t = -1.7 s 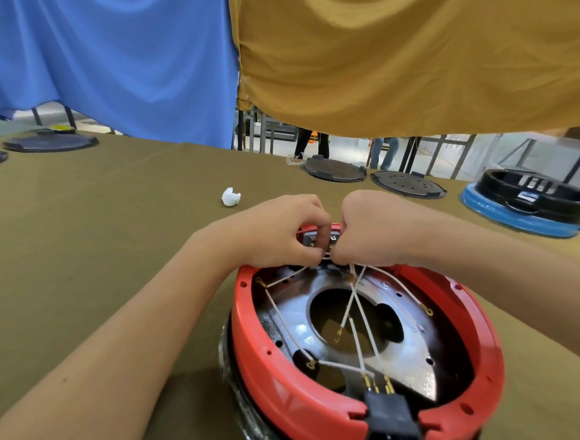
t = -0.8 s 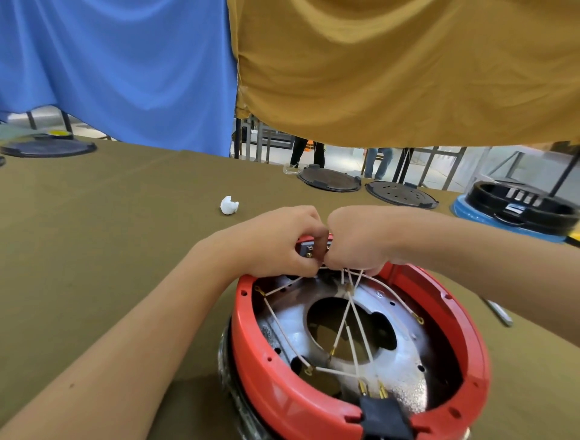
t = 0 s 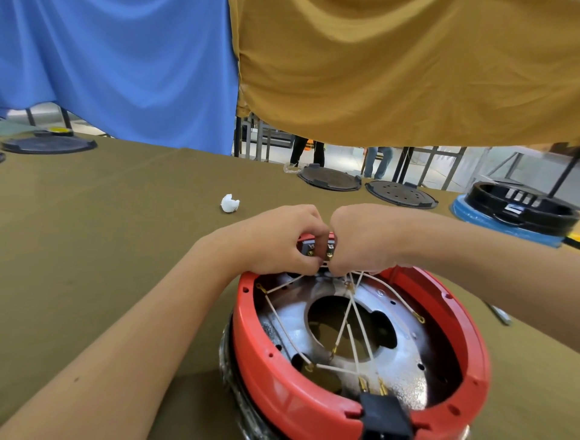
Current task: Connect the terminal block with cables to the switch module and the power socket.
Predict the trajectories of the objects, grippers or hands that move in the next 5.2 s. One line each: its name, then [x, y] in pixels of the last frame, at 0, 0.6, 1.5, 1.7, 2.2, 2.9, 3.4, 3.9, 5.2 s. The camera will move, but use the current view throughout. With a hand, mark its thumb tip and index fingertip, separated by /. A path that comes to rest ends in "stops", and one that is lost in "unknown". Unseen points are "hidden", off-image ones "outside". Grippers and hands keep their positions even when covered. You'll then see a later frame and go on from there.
round red appliance housing: [359, 345] [358, 342] [364, 338] [365, 337] [371, 334] [384, 313] stops
white wire with brass terminals: hidden [463, 256] [463, 256] [463, 256] [463, 256] [463, 256] [463, 256] [447, 245] [410, 165]
left hand: [323, 264]/[323, 259] [319, 264]/[327, 250] [314, 258]/[332, 232] [311, 249]/[327, 223] [307, 234]/[319, 224] [306, 224]/[310, 215] [297, 232]/[315, 220] [300, 231]/[318, 221] [322, 171]/[329, 173]
right hand: [330, 265]/[341, 269] [332, 234]/[360, 242] [326, 257]/[318, 238] [356, 208]/[346, 205] [393, 227]/[378, 224] [442, 206]/[422, 204] [461, 234]/[456, 220] [432, 242]/[425, 239] [362, 190]/[363, 191]

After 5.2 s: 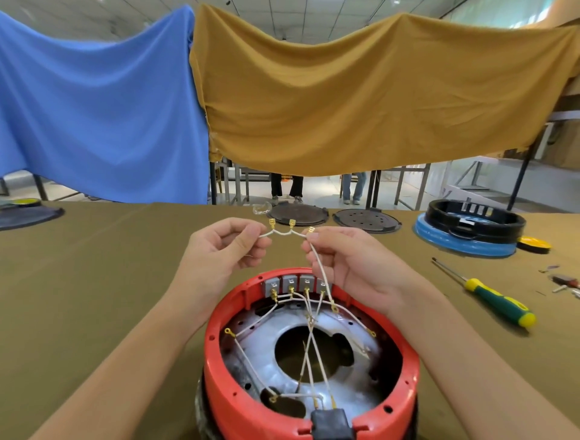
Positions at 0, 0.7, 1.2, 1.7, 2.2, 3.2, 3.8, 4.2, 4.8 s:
white wire with brass terminals: [304, 235] [302, 248] [307, 251] [288, 267] [311, 271] [315, 343] [318, 345] [317, 344] [315, 338]
left hand: [260, 229]/[269, 228] [264, 231]/[270, 258] [277, 257]/[278, 247] [282, 260]/[288, 259] [285, 273]/[292, 272] [288, 298]/[281, 287] [287, 305]/[280, 305] [288, 304]/[276, 302] [287, 298]/[275, 298]
right hand: [302, 239]/[300, 241] [305, 238]/[305, 256] [314, 241]/[311, 241] [301, 263]/[298, 265] [296, 268]/[292, 267] [286, 295]/[287, 296] [285, 305]/[283, 302] [287, 304]/[285, 302] [285, 302]/[284, 298]

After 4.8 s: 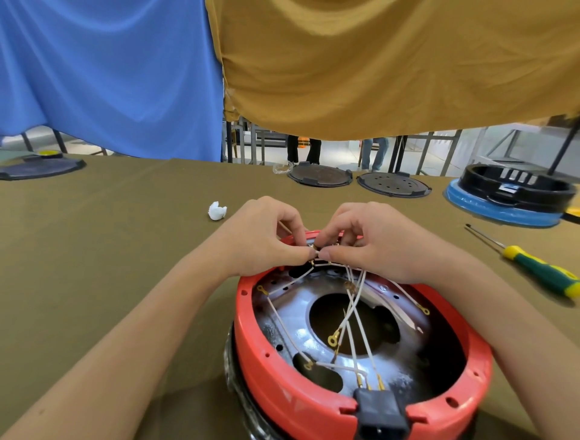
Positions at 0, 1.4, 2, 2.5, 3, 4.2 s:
white wire with brass terminals: [362, 283] [360, 278] [363, 281] [363, 281] [364, 281] [374, 282]
left hand: [316, 251]/[304, 250] [314, 254]/[315, 236] [318, 252]/[324, 254] [322, 254]/[325, 256] [322, 255]/[324, 259] [330, 248]/[332, 232]
right hand: [315, 254]/[314, 250] [321, 252]/[323, 237] [328, 258]/[334, 249] [329, 260]/[336, 259] [328, 258]/[333, 259] [328, 246]/[323, 232]

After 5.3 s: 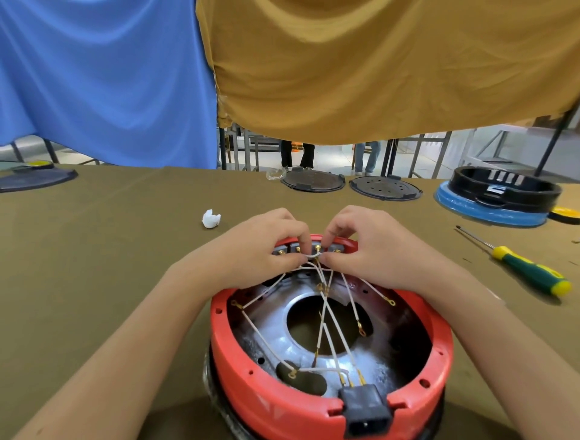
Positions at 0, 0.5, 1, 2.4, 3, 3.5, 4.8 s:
left hand: [309, 258]/[314, 258] [311, 257]/[313, 260] [310, 257]/[305, 250] [307, 261]/[309, 261] [309, 261]/[305, 245] [309, 264]/[307, 262] [314, 261]/[305, 264]
right hand: [316, 254]/[321, 250] [316, 255]/[319, 256] [317, 255]/[318, 252] [311, 259]/[315, 253] [312, 259]/[315, 255] stops

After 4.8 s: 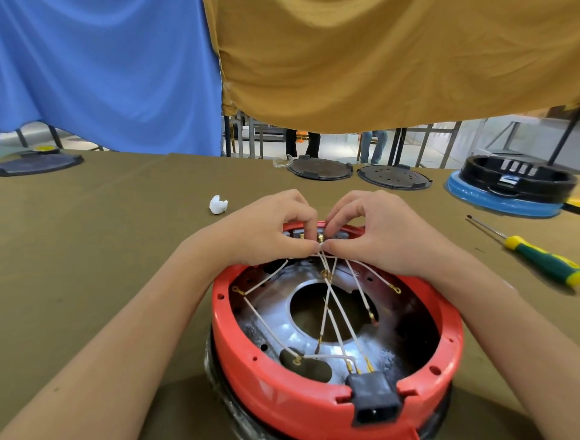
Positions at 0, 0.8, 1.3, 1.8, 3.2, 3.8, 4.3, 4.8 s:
round red appliance housing: [336, 330] [334, 330] [329, 331] [313, 325] [326, 334] stops
white wire with brass terminals: [350, 267] [354, 268] [351, 267] [327, 260] [353, 268] stops
left hand: [324, 247]/[316, 249] [314, 241]/[318, 221] [313, 242]/[320, 224] [310, 239]/[309, 240] [317, 244]/[314, 244] stops
right hand: [318, 246]/[323, 243] [318, 244]/[320, 224] [317, 241]/[322, 214] [315, 247]/[319, 232] [320, 248]/[323, 250] stops

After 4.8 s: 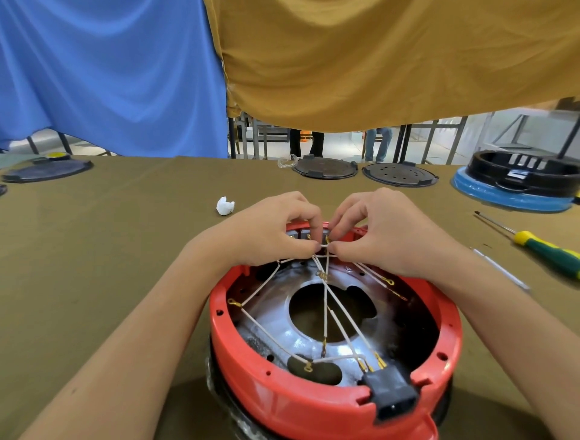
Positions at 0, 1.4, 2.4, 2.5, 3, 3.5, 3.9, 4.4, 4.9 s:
white wire with brass terminals: [357, 266] [325, 243] [324, 244] [328, 245] [325, 242] [324, 244] [326, 242] [323, 242] [318, 241]
left hand: [322, 247]/[324, 246] [322, 241]/[329, 215] [322, 244]/[328, 227] [323, 244]/[330, 223] [324, 241]/[333, 227] [322, 242]/[330, 221] [324, 237]/[328, 224] [323, 239]/[325, 228] [315, 240]/[328, 221]
right hand: [330, 247]/[330, 249] [323, 242]/[327, 246] [320, 241]/[335, 244] [320, 247]/[330, 248] [321, 237]/[336, 239] [322, 241]/[323, 220] [323, 238]/[320, 225] [324, 238]/[325, 232] [318, 237]/[322, 232]

